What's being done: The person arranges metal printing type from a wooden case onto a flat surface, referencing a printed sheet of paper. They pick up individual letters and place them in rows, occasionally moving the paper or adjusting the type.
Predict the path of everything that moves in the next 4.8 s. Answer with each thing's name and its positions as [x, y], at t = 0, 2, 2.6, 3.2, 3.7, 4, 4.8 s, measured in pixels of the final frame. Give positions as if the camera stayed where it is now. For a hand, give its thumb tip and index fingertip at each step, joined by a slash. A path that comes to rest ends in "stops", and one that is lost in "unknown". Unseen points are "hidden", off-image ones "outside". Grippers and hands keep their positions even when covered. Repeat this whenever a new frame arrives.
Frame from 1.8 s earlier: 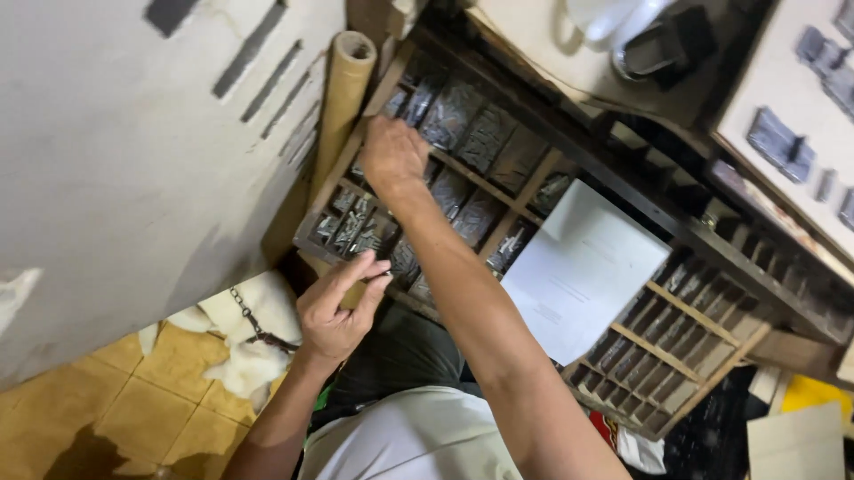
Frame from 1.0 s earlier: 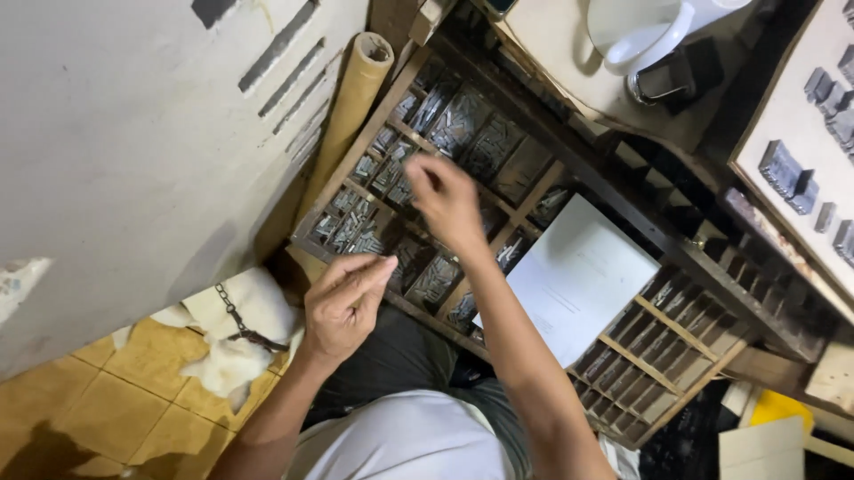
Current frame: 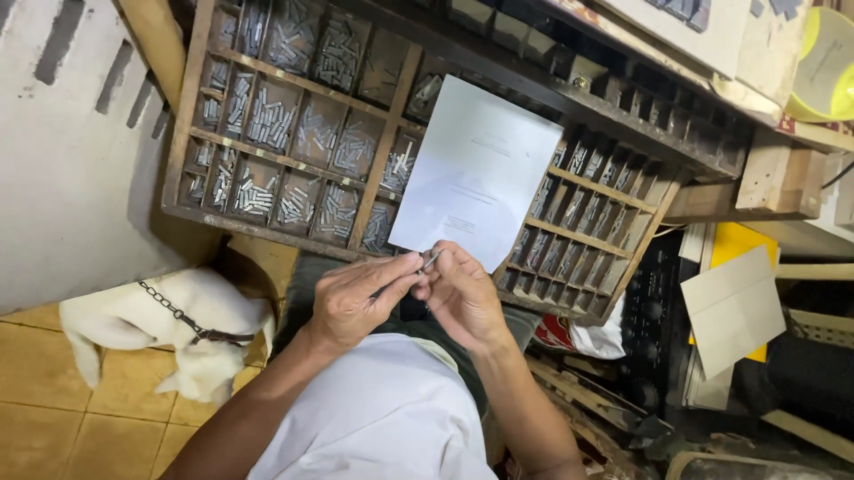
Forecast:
short row of metal type: [411, 271] [303, 191] [268, 167] [255, 162] [267, 172] [283, 180] [285, 180]
left hand: [414, 272]/[419, 256] [308, 206]/[301, 181] [280, 175]/[267, 147] [264, 168]/[256, 141] [274, 178]/[270, 156] [290, 190]/[278, 166] [293, 189]/[284, 168]
right hand: [442, 254]/[432, 260] [327, 48]/[328, 41] [298, 10]/[316, 13] [301, 14]/[321, 32] [297, 7]/[319, 11] outside/[320, 11] [312, 14]/[326, 23]

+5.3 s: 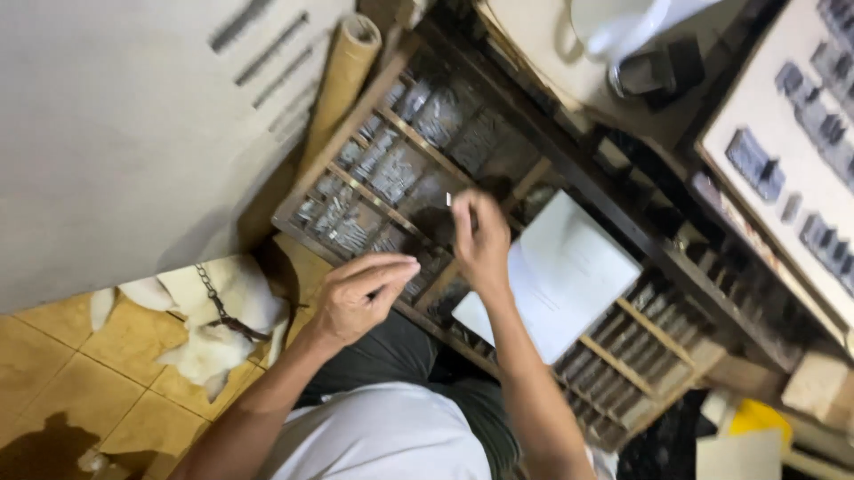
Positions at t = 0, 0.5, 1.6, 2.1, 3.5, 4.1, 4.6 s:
short row of metal type: [410, 264] [505, 362] [516, 402] hidden [378, 270] [377, 267] [386, 271]
small metal type piece: [448, 200] [521, 364] [508, 398] hidden hidden hidden hidden
left hand: [409, 271]/[421, 266] [501, 363]/[515, 362] [514, 405]/[531, 383] [505, 406]/[521, 389] [382, 282]/[379, 255] [383, 271]/[385, 254] [388, 281]/[388, 262]
right hand: [458, 203]/[455, 203] [528, 367]/[540, 355] [512, 395]/[498, 396] [505, 398]/[491, 393] [474, 100]/[477, 92] [453, 164]/[451, 156] [469, 109]/[471, 110]

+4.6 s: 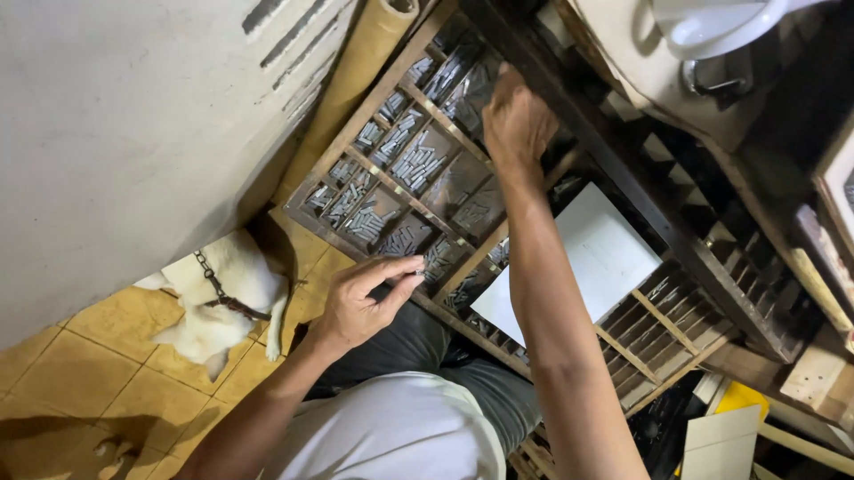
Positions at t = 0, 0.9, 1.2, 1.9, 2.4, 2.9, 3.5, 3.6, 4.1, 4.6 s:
short row of metal type: [418, 271] [410, 265] [416, 279] [422, 262] [438, 267] [444, 272] [536, 368] [546, 384] [543, 408] [526, 397]
small metal type piece: hidden hidden hidden hidden hidden hidden [531, 355] [538, 372] [539, 404] [524, 388]
left hand: [419, 280]/[421, 262] [413, 277]/[415, 256] [418, 289]/[420, 268] [424, 272]/[425, 249] [436, 272]/[442, 255] [437, 276]/[451, 273] [527, 368]/[547, 364] [534, 382]/[558, 377] [536, 408]/[560, 399] [517, 402]/[539, 398]
right hand: [502, 88]/[502, 88] [522, 99]/[528, 67] [511, 79]/[508, 101] [518, 79]/[537, 64] [518, 77]/[511, 84] [501, 144]/[499, 125] [540, 364]/[550, 350] [546, 382]/[554, 371] [548, 413]/[557, 397] [514, 389]/[522, 380]

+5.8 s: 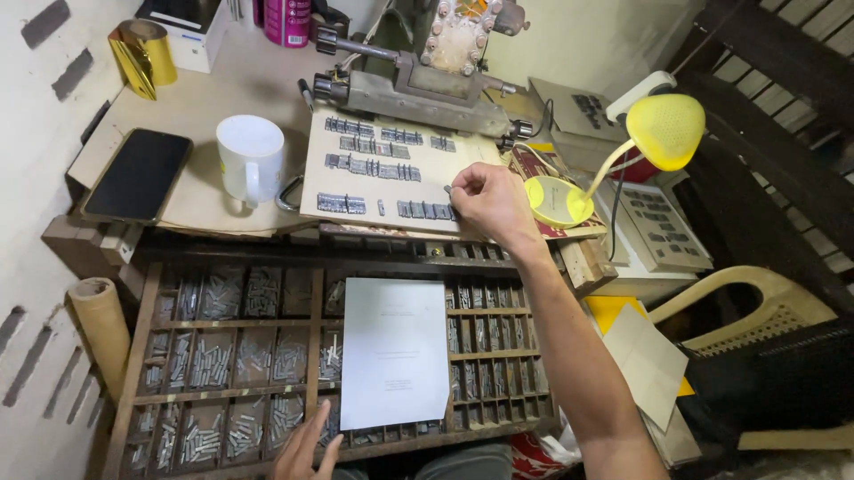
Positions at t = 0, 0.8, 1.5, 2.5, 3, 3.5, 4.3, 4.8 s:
white printed sheet of paper: [395, 352] [395, 352] [395, 352] [395, 352] [395, 352] [395, 352] [405, 322] [400, 301]
left hand: [342, 439]/[332, 399] [323, 445]/[309, 413] [311, 443]/[304, 419] [313, 445]/[310, 420] [313, 431]/[311, 408] [312, 437]/[309, 416] [356, 368]/[366, 360] [352, 331]/[366, 319]
right hand: [455, 194]/[451, 196] [472, 171]/[474, 189] [504, 200]/[501, 201] [453, 192]/[443, 199] unknown

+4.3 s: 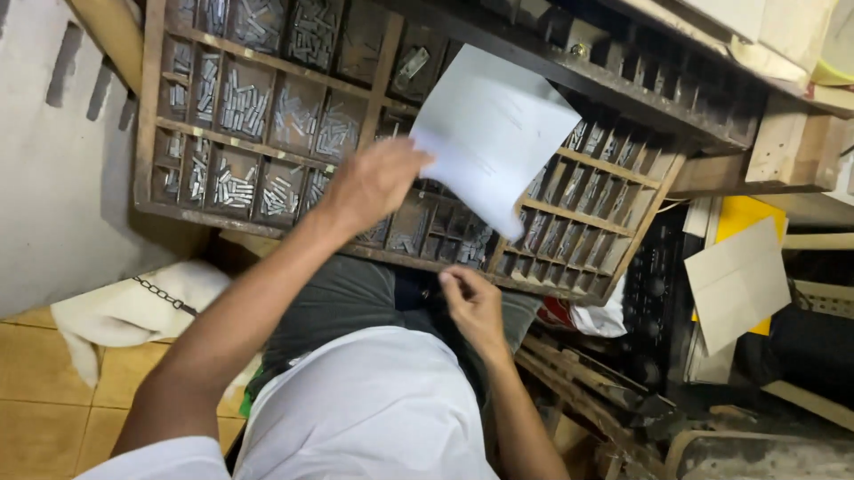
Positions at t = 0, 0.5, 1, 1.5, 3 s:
white printed sheet of paper: [494, 133] [502, 102] [491, 129] [473, 150] [473, 150]
small metal type piece: hidden hidden [440, 238] [444, 261] hidden
left hand: [415, 169]/[429, 164] [424, 122]/[447, 112] [413, 167]/[435, 155] [435, 281]/[445, 259] [427, 266]/[439, 251]
right hand: [442, 274]/[441, 269] [437, 186]/[437, 174] [451, 231]/[448, 228] [449, 263]/[445, 271] [516, 276]/[517, 266]

